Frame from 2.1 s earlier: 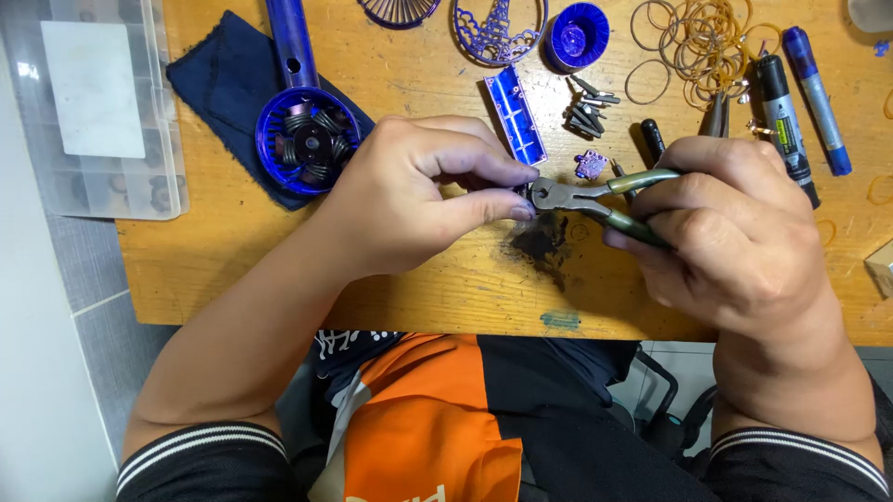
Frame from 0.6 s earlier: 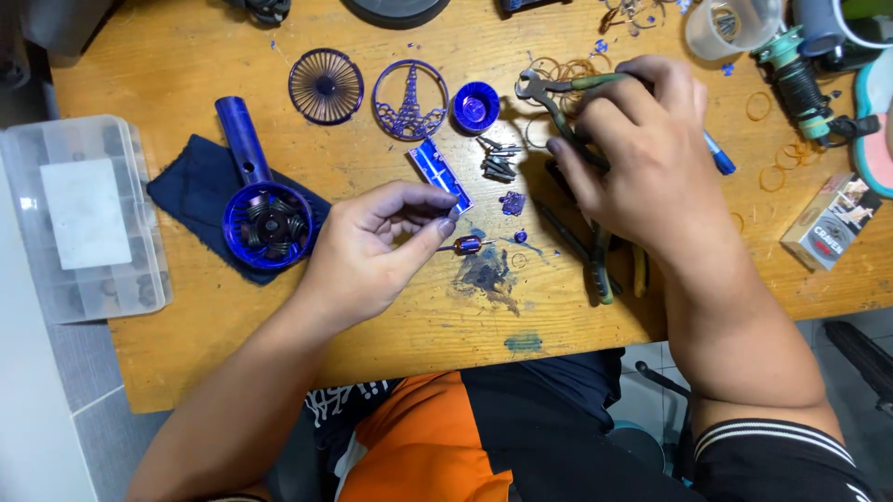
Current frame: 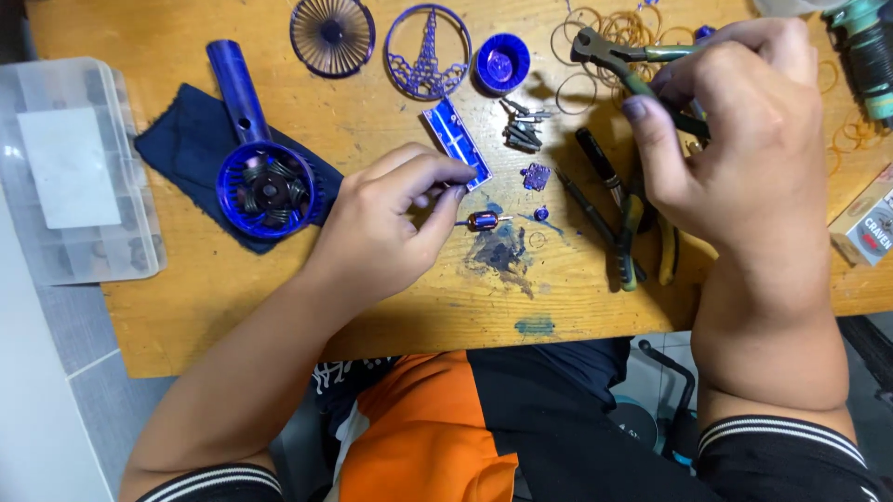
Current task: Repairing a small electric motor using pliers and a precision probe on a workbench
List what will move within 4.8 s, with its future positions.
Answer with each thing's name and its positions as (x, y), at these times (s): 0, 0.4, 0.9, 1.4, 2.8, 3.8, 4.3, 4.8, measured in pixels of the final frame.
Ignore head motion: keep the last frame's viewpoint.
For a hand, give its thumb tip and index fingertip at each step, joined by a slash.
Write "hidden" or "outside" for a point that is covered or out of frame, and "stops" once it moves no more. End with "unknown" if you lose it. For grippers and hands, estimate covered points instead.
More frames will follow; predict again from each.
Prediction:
small copper-wound motor rotor: (483, 220) (483, 220) (483, 220) (483, 220) (449, 171) (472, 194) (463, 175) (469, 181)
green-handled cutting pliers: (635, 67) (616, 94) (607, 115) (616, 108) (483, 264) (494, 266) stops
long metal tweezers: hidden hidden hidden hidden (728, 187) (722, 175) (739, 193) (598, 194)
left hand: (454, 190)/(470, 182) (477, 203)/(504, 194) (497, 192)/(514, 183) (486, 260)/(475, 208) (456, 193)/(440, 156) (473, 217)/(485, 179) (478, 202)/(472, 159) (473, 200)/(460, 160)
right hand: (642, 99)/(672, 96) (639, 114)/(670, 127) (620, 137)/(657, 138) (632, 129)/(673, 136) (517, 275)/(528, 290) (707, 190)/(719, 182) (737, 195)/(731, 172) (571, 210)/(623, 183)

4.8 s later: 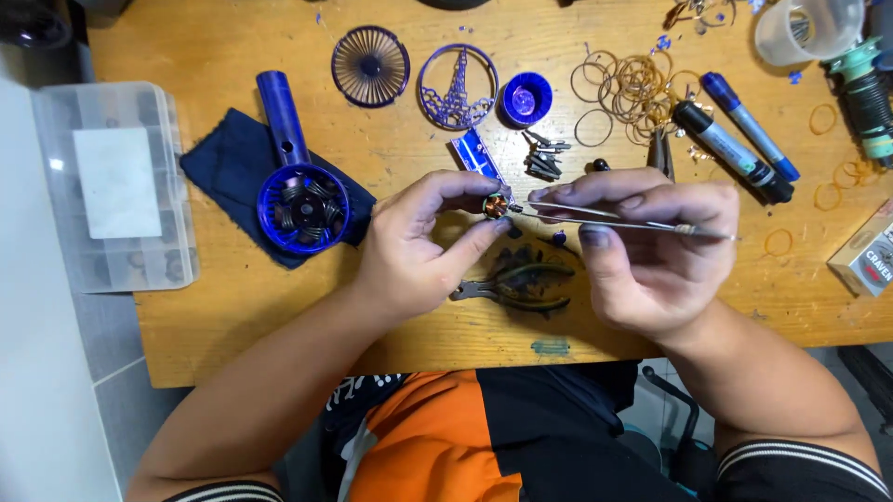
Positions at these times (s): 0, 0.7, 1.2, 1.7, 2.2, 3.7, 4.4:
long metal tweezers: (628, 222) (600, 250) (608, 247) (606, 243) (622, 210) (608, 249) (605, 254)
left hand: (498, 224)/(488, 187) (503, 226)/(491, 205) (509, 230)/(499, 205) (505, 229)/(489, 182) (500, 222)/(503, 169) (507, 232)/(512, 189) (506, 236)/(510, 197)
right hand: (595, 236)/(644, 213) (569, 263)/(616, 244) (577, 254)/(624, 236) (578, 248)/(627, 229) (597, 220)/(650, 201) (577, 259)/(635, 240) (577, 265)/(634, 250)

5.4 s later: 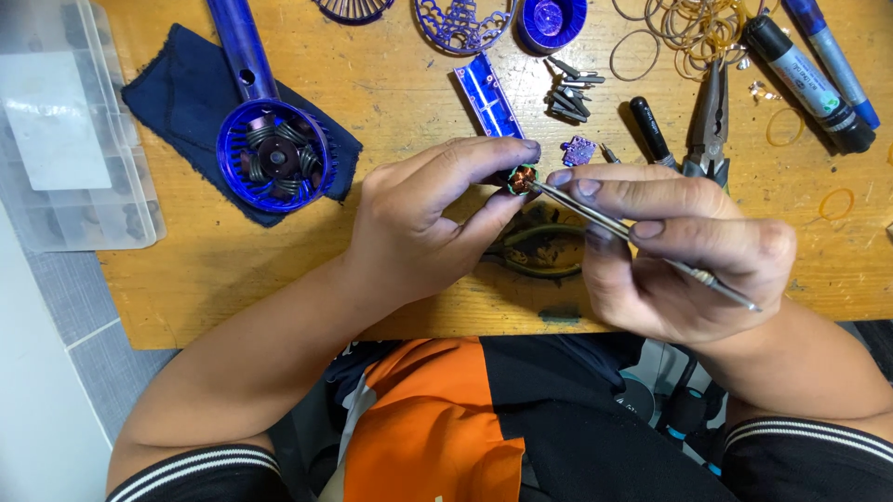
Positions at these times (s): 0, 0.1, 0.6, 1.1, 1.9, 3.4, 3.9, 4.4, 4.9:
long metal tweezers: (646, 245) (651, 243) (665, 229) (654, 222) (669, 202) (631, 250) (661, 240) (658, 239) (671, 221)
left hand: (517, 187)/(523, 153) (519, 190)/(524, 154) (521, 186)/(520, 135) (523, 184)/(521, 142) (529, 194)/(535, 153) (498, 199)/(545, 137) (487, 204)/(545, 137) (493, 201)/(546, 128) (497, 205)/(548, 134)
right hand: (591, 238)/(661, 233) (597, 232)/(671, 234) (614, 224)/(691, 213) (600, 221)/(665, 203) (612, 193)/(675, 184) (593, 238)/(606, 232) (620, 237)/(666, 222) (615, 235)/(646, 227) (623, 220)/(645, 208)

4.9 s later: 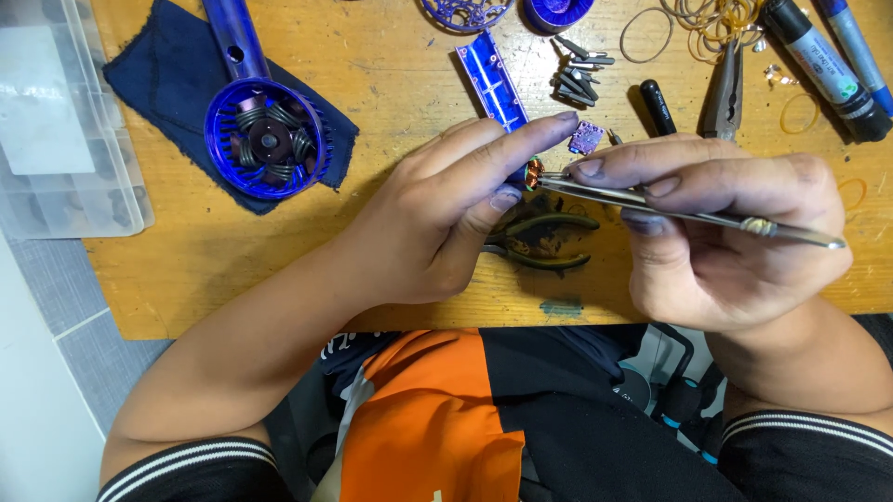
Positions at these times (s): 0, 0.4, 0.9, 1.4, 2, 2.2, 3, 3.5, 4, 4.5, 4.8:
small copper-wound motor rotor: (527, 174) (530, 178) (534, 179) (531, 175) (528, 171) (527, 169) (527, 159) (545, 135) (553, 118) (541, 127) (539, 128)
long metal tweezers: (689, 212) (693, 215) (703, 210) (708, 204) (706, 199) (706, 195) (700, 177) (709, 157) (731, 149) (701, 173) (699, 177)
left hand: (506, 193)/(560, 119) (505, 190)/(566, 131) (513, 195)/(573, 142) (524, 195)/(567, 141) (524, 197)/(546, 143) (521, 189)/(548, 144) (532, 186)/(543, 130) (540, 151)/(557, 109) (547, 131)/(546, 87) (531, 144)/(526, 103) (524, 141)/(524, 98)
right hand: (637, 210)/(661, 198) (637, 208)/(664, 201) (651, 204)/(689, 199) (655, 196)/(702, 187) (650, 189)/(689, 183) (652, 188)/(693, 174) (642, 184)/(678, 162) (659, 161)/(690, 148) (688, 157)/(715, 143) (663, 183)/(698, 163) (660, 184)/(696, 165)

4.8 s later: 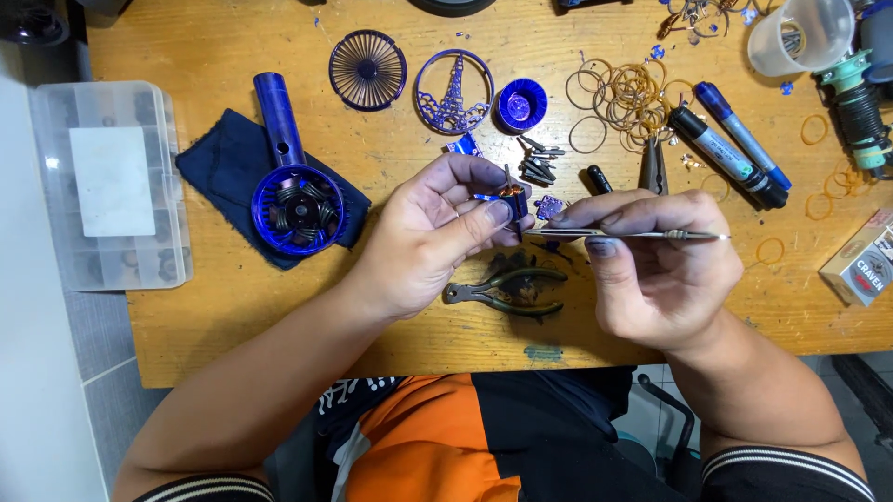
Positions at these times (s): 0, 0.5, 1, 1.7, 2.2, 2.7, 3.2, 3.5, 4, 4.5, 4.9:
small copper-wound motor rotor: (512, 202) (505, 191) (516, 213) (524, 219) (524, 223) (520, 223) (515, 219) (515, 217) (519, 221) (521, 223) (508, 203)
long metal tweezers: (625, 234) (677, 220) (582, 239) (593, 248) (594, 254) (593, 246) (668, 240) (633, 279) (623, 283) (635, 279) (638, 271)
left hand: (501, 212)/(500, 181) (495, 206)/(493, 158) (511, 236)/(501, 188) (516, 238)/(497, 199) (514, 241)/(489, 197) (518, 248)/(491, 207) (514, 241)/(487, 209) (515, 241)/(485, 208) (517, 235)/(498, 214) (518, 236)/(502, 216) (506, 228)/(482, 185)
right hand: (599, 240)/(623, 226) (677, 219)/(678, 206) (535, 237)/(542, 220) (549, 237)/(551, 242) (548, 243)/(550, 245) (550, 240)/(554, 243) (672, 247)/(653, 211) (610, 272)/(609, 247) (596, 284)/(592, 254) (614, 258)/(603, 252) (613, 254)/(604, 242)

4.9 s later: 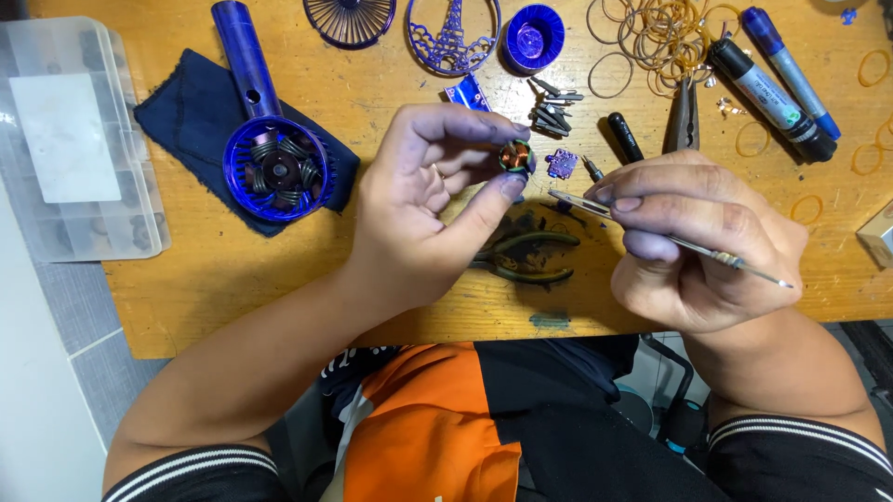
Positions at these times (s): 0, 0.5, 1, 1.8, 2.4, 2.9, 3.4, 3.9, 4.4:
small copper-wound motor rotor: (516, 158) (515, 154) (511, 147) (518, 171) (520, 151) (532, 174) (526, 173) (527, 176) (507, 146)
long metal tweezers: (670, 238) (670, 219) (736, 169) (606, 243) (668, 208) (613, 224) (611, 223) (619, 220) (652, 222)
left hand: (513, 188)/(486, 135) (507, 173)/(476, 127) (502, 169)/(473, 114) (517, 180)/(508, 152) (506, 171)/(523, 115) (519, 192)/(532, 145) (512, 194)/(483, 131) (513, 187)/(497, 137) (483, 152)/(486, 108)
right hand: (641, 218)/(629, 204) (646, 204)/(631, 193) (710, 154)/(678, 143) (560, 205)/(555, 203) (607, 189)/(607, 161) (561, 194)/(569, 199) (564, 199)/(574, 205) (575, 202)/(580, 211) (583, 208)/(589, 213)

